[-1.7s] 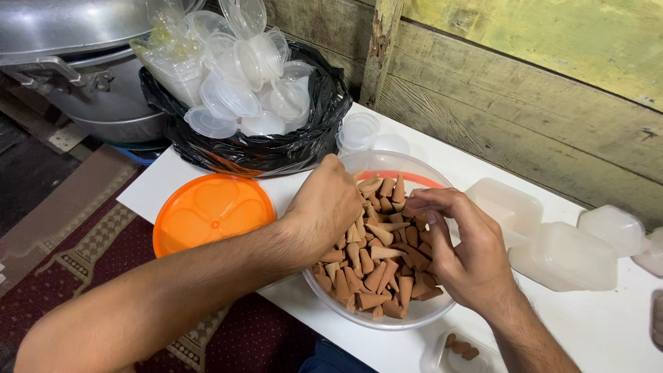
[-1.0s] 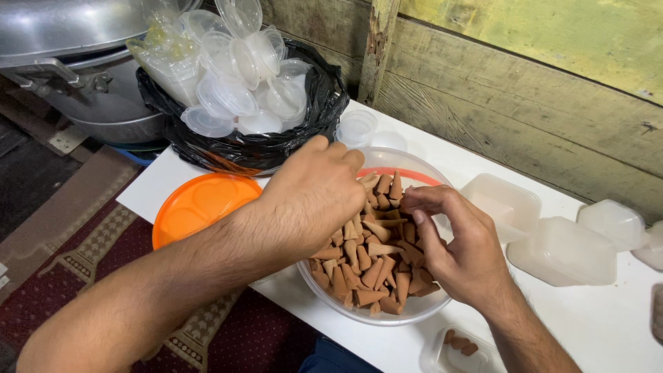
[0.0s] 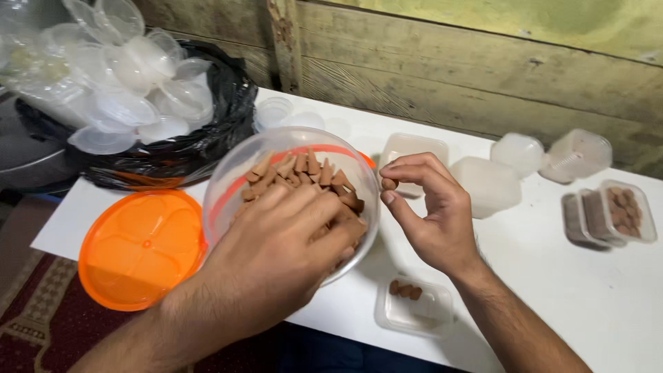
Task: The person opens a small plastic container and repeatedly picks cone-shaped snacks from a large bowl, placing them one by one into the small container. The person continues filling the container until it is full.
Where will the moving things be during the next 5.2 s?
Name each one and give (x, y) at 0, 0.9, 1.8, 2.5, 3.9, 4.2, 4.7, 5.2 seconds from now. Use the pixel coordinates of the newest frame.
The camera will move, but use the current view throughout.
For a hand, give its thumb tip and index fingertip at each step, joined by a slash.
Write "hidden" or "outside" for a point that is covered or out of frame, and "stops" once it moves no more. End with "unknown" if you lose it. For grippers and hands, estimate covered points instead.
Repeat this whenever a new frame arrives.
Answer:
brown cone: (390, 183) (436, 298) hidden (427, 295) stops
left hand: (343, 237)/(352, 232) (399, 345)/(407, 266) (400, 337)/(403, 268) (401, 337)/(403, 267) (395, 370)/(398, 274) outside/(368, 351) (274, 200)/(282, 181) (292, 171)/(309, 172)
right hand: (387, 190)/(384, 175) (445, 304)/(436, 299) (444, 299)/(436, 301) (443, 295)/(434, 297) (439, 298)/(452, 292) (390, 255)/(396, 251) (323, 175)/(314, 163) (326, 177)/(322, 163)

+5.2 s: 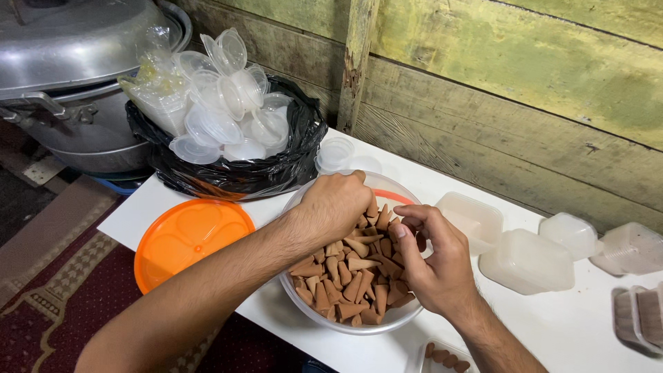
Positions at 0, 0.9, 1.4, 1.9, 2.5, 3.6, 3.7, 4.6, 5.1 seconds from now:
brown cone: hidden hidden (455, 277) (519, 350) (442, 353) hidden hidden (426, 364) (428, 367)
left hand: (354, 211)/(369, 215) (371, 212)/(367, 206) (444, 276)/(423, 270) outside outside/(443, 327) outside/(441, 324) stops
right hand: (400, 228)/(398, 214) (399, 228)/(397, 214) (452, 287)/(465, 272) (525, 362)/(519, 348) outside/(444, 363) (437, 368)/(433, 364) (435, 369)/(432, 367) (432, 365)/(431, 360) (428, 367)/(431, 369)

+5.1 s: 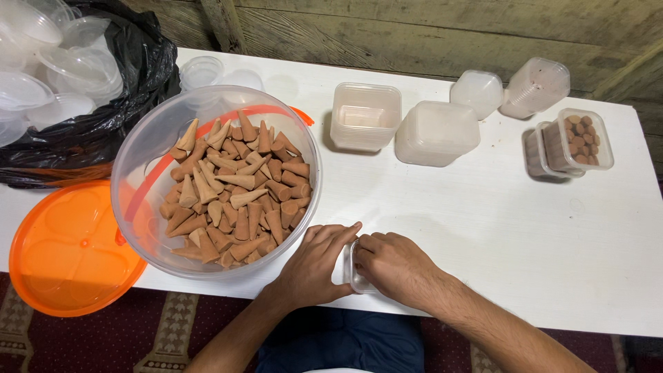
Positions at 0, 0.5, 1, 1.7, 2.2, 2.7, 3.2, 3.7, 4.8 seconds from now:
brown cone: hidden hidden hidden hidden hidden hidden hidden (201, 158) (403, 260)
left hand: (361, 290)/(359, 225) (360, 290)/(360, 225) (359, 301)/(362, 227) (210, 334)/(227, 293) (154, 166)/(179, 153) (186, 162)/(232, 124) (172, 152)/(173, 155) (194, 152)/(203, 145) (367, 308)/(366, 241)
right hand: (363, 265)/(366, 266) (361, 264)/(364, 266) (371, 262)/(364, 267) (249, 159)/(247, 161) (223, 163)/(218, 157) (229, 165)/(223, 160) (228, 175)/(229, 162) (224, 177)/(231, 158) (406, 267)/(405, 258)

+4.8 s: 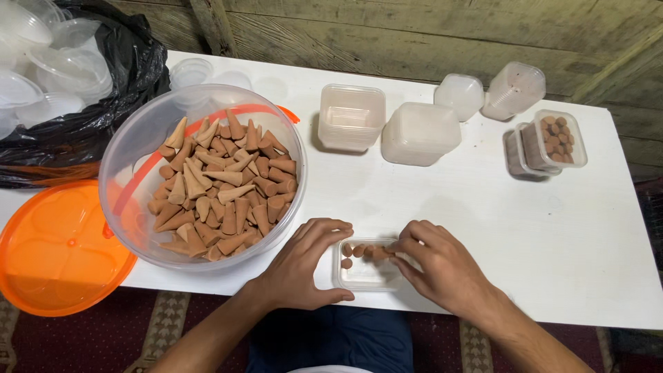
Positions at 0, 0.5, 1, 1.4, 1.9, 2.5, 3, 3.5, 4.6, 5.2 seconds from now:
brown cone: (388, 252) (361, 263) stops
left hand: (355, 299)/(353, 233) (351, 295)/(351, 233) (349, 290)/(351, 233) (350, 291)/(352, 232) (349, 290)/(351, 231) (347, 289)/(350, 232) (345, 293)/(350, 234) (321, 340)/(333, 293) (209, 197)/(216, 197) (217, 206)/(222, 199)
right hand: (392, 259)/(391, 250) (370, 263)/(367, 261) (363, 262)/(363, 259) (363, 262)/(365, 260) (363, 263)/(363, 258) (367, 261)/(355, 254) (372, 267)/(359, 253) (343, 220)/(341, 209) (232, 143)/(197, 137) (202, 153)/(194, 142)

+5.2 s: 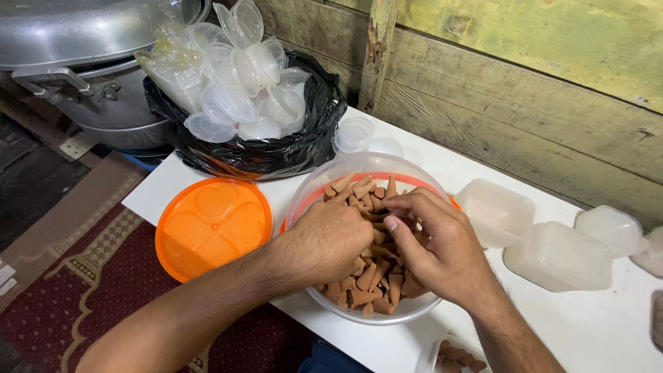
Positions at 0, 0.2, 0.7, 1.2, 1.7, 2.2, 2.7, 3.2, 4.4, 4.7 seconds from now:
brown cone: hidden hidden (369, 241) (379, 231) (474, 253) outside outside outside stops
left hand: (356, 254)/(359, 249) (349, 250)/(343, 244) (374, 248)/(351, 230) (356, 237)/(342, 242) (400, 278)/(387, 271) outside outside/(462, 328) outside/(455, 323) outside/(454, 322) outside/(454, 321)
right hand: (391, 219)/(383, 205) (388, 228)/(382, 214) (379, 249)/(393, 238) (385, 246)/(381, 219) (469, 264)/(481, 246) outside outside outside outside outside

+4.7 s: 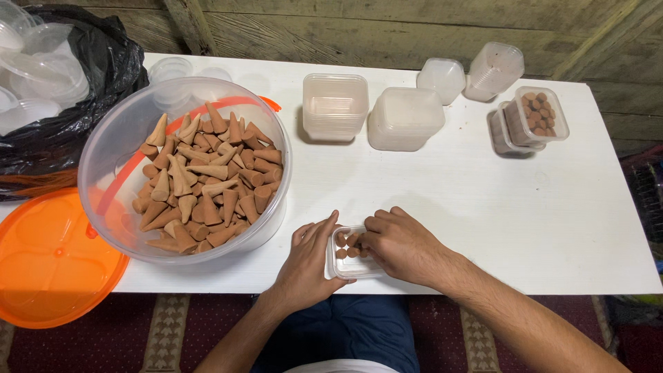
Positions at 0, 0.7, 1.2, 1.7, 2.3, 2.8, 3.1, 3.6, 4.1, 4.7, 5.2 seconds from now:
left hand: (355, 283)/(336, 214) (355, 284)/(336, 214) (355, 289)/(337, 214) (300, 325)/(296, 271) (130, 179)/(139, 150) (179, 170)/(186, 140) (180, 169)/(189, 139) (183, 167)/(186, 146) (154, 137)/(153, 111) (152, 128)/(146, 104) (223, 131)/(223, 127)
right hand: (368, 249)/(371, 250) (371, 250)/(369, 249) (374, 253)/(366, 249) (336, 224)/(331, 210) (218, 108)/(203, 102) (217, 117)/(196, 104) (218, 119)/(199, 105) (218, 116)/(196, 94) (221, 114)/(197, 85) (225, 113)/(201, 75) (246, 96)/(250, 37)

